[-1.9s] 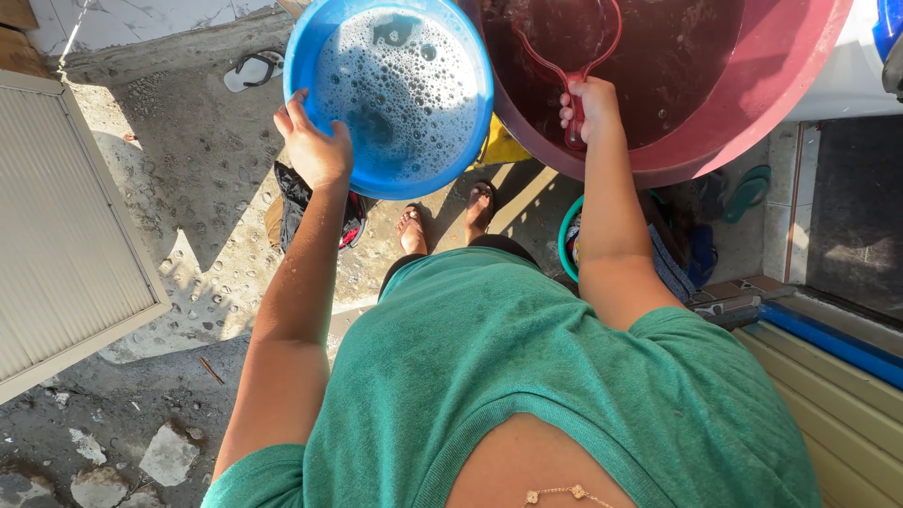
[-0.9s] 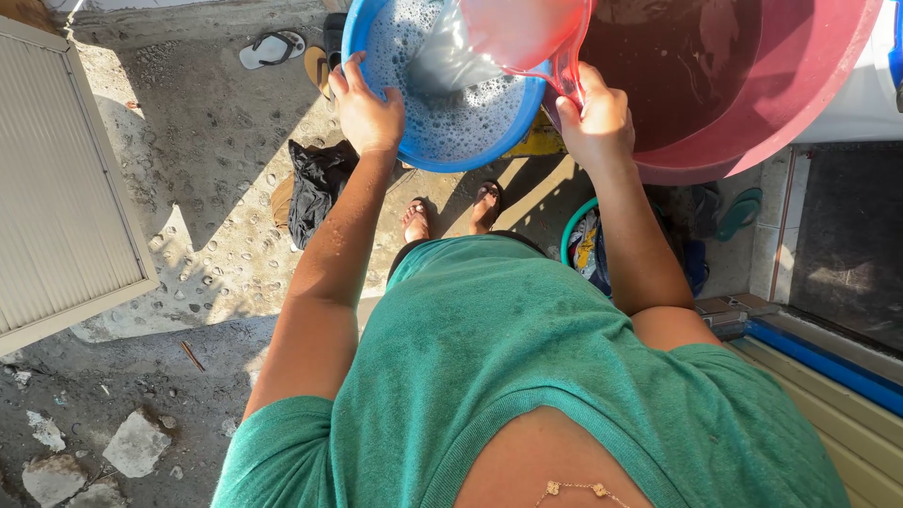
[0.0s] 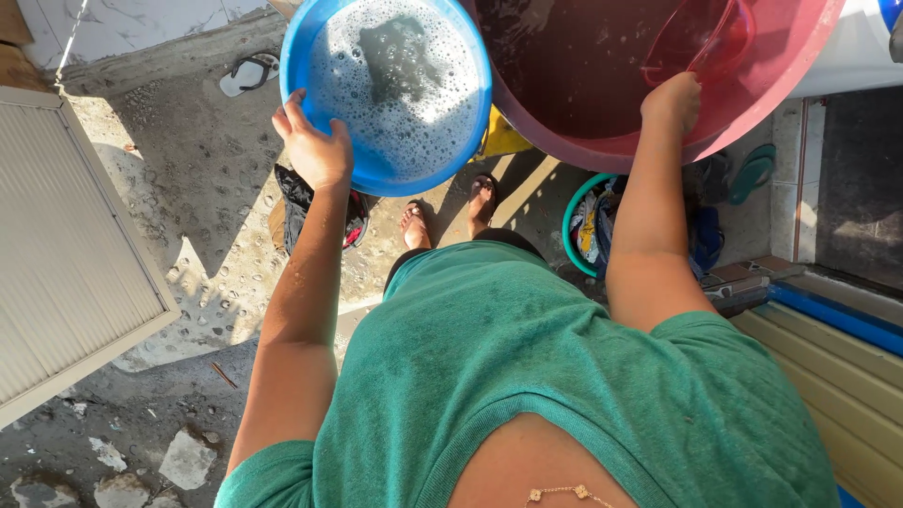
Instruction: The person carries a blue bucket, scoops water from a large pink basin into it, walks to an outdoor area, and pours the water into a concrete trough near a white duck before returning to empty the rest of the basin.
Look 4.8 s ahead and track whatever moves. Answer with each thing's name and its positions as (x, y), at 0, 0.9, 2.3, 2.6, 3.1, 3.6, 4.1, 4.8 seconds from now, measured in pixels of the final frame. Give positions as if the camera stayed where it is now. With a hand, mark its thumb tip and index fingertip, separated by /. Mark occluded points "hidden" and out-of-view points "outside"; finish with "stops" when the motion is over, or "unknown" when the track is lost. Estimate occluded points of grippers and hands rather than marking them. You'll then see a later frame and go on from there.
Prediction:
blue plastic bucket: (387, 89) (388, 88) (393, 87) (396, 86) (400, 80) (406, 75) (358, 138) (251, 374)
translucent red water dipper: (701, 40) (545, 22) (531, 48) (538, 57) (514, 34) (514, 34) (514, 34) hidden
left hand: (331, 125)/(299, 90) (335, 124)/(300, 92) (347, 118)/(306, 85) (351, 116)/(302, 80) (339, 113)/(283, 92) (331, 127)/(328, 126) (321, 214)/(322, 217) (275, 430)/(274, 435)
right hand: (673, 90)/(685, 82) (564, 78)/(564, 73) (560, 86)/(578, 51) (565, 101)/(581, 94) (479, 20)/(489, 21) (484, 42)/(470, 25) (410, 70)/(386, 56) (245, 314)/(228, 318)

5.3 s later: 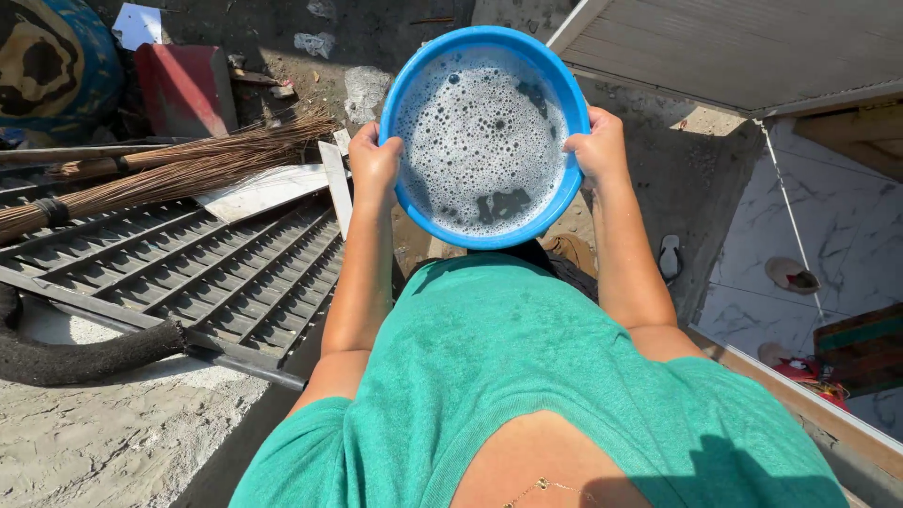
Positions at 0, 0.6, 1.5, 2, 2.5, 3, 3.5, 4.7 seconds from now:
blue plastic bucket: (484, 138) outside outside outside outside outside outside outside
left hand: (398, 147)/(394, 146) outside outside outside outside outside outside outside
right hand: (567, 155)/(567, 135) outside outside outside outside outside outside outside

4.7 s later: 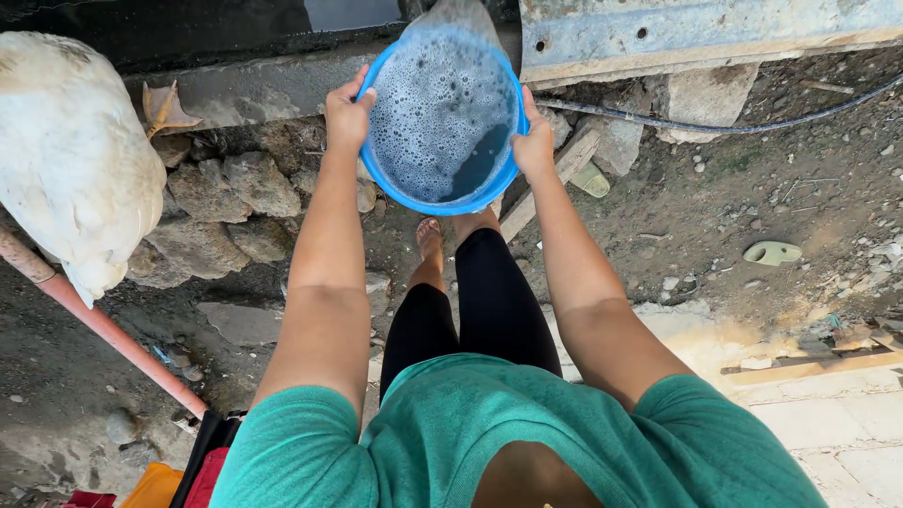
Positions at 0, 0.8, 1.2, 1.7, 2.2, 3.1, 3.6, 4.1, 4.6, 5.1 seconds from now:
blue plastic bucket: (440, 123) (435, 118) (431, 118) (437, 113) (437, 114) (435, 112) (435, 113) (435, 122) (439, 247) (539, 381)
left hand: (374, 92)/(367, 65) (375, 75)/(369, 56) (368, 71)/(364, 56) (378, 46)/(375, 29) (377, 30)/(372, 24) (380, 36)/(374, 30) (376, 34)/(370, 28) (375, 60)/(369, 35) (380, 212)/(379, 187) (537, 339)/(543, 328)
right hand: (518, 139)/(525, 87) (505, 131)/(513, 85) (503, 119)/(508, 77) (508, 114)/(513, 72) (514, 97)/(513, 62) (524, 83)/(512, 58) (523, 86)/(512, 58) (509, 134)/(517, 91) (492, 270)/(526, 251) (546, 413)/(578, 413)

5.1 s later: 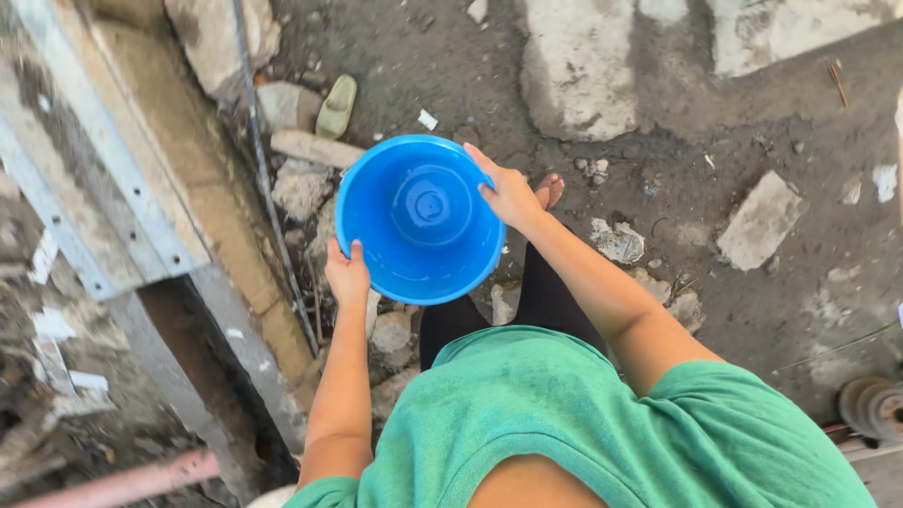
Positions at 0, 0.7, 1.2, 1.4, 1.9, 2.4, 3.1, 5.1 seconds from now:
blue plastic bucket: (420, 219) outside outside outside outside outside outside outside
left hand: (356, 243)/(347, 235) (863, 75)/(865, 53) outside outside outside outside outside outside
right hand: (482, 189)/(470, 145) outside outside outside outside outside outside unknown

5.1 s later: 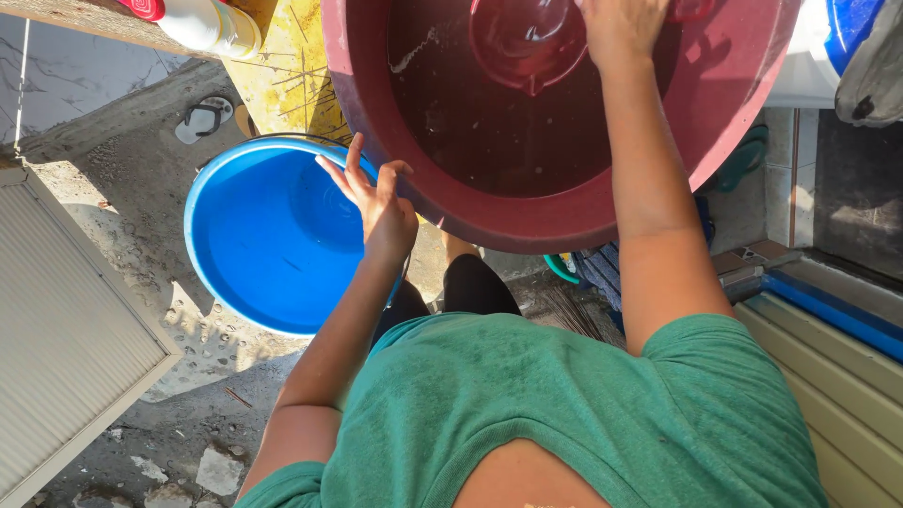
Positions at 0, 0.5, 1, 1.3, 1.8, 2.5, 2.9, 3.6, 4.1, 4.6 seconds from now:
blue plastic bucket: (293, 234) (293, 234) (310, 221) (313, 212) (319, 222) (312, 214) (308, 217) stops
translucent red water dipper: hidden (621, 46) (491, 79) (477, 125) (406, 210) (385, 179) (623, 86) (452, 98) (423, 174) (373, 188)
left hand: (390, 205)/(408, 172) (299, 228)/(281, 212) (242, 254)/(182, 228) (238, 252)/(195, 215) (239, 225)/(200, 208) (224, 234)/(197, 210) (216, 244)/(192, 222) (221, 239)/(197, 218) stops

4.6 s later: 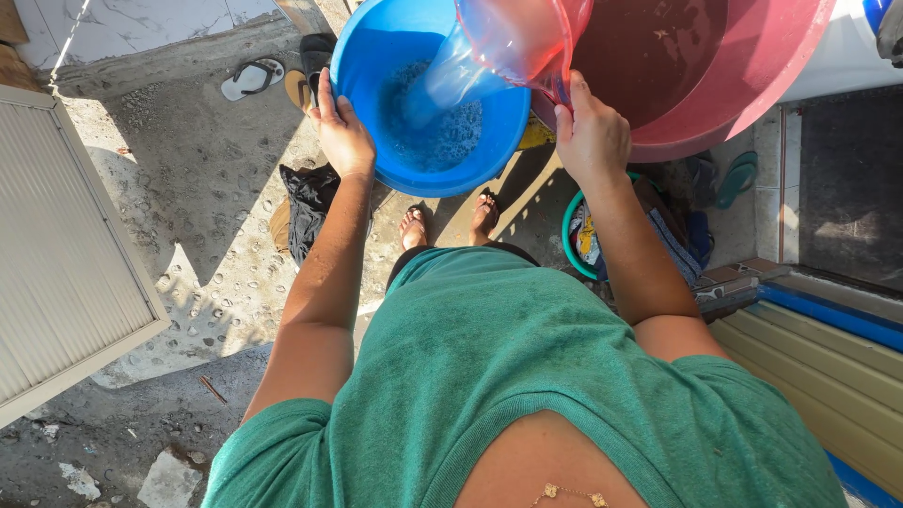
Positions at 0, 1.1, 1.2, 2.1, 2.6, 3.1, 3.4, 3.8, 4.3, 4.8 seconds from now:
blue plastic bucket: (430, 93) (410, 101) (409, 103) (429, 94) (431, 91) (420, 90) (412, 98) (413, 101) (423, 95) (431, 93)
translucent red water dipper: (522, 34) (650, 19) (625, 15) (569, 22) (514, 38) (637, 21) (713, 39) (600, 25) (573, 5) (551, 36)
left hand: (339, 96)/(321, 69) (324, 107)/(307, 80) (323, 108)/(307, 81) (337, 96)/(319, 69) (340, 96)/(322, 69) (331, 99)/(314, 73) (324, 107)/(308, 78) (324, 108)/(308, 81) (332, 101)/(315, 75) (339, 95)/(322, 68)
right hand: (558, 109)/(573, 69) (620, 67)/(648, 47) (596, 64)/(619, 39) (594, 100)/(605, 43) (561, 126)/(566, 74) (636, 79)/(670, 28) (682, 83)/(711, 61) (590, 77)/(611, 48) (581, 67)/(574, 44) (585, 114)/(602, 57)

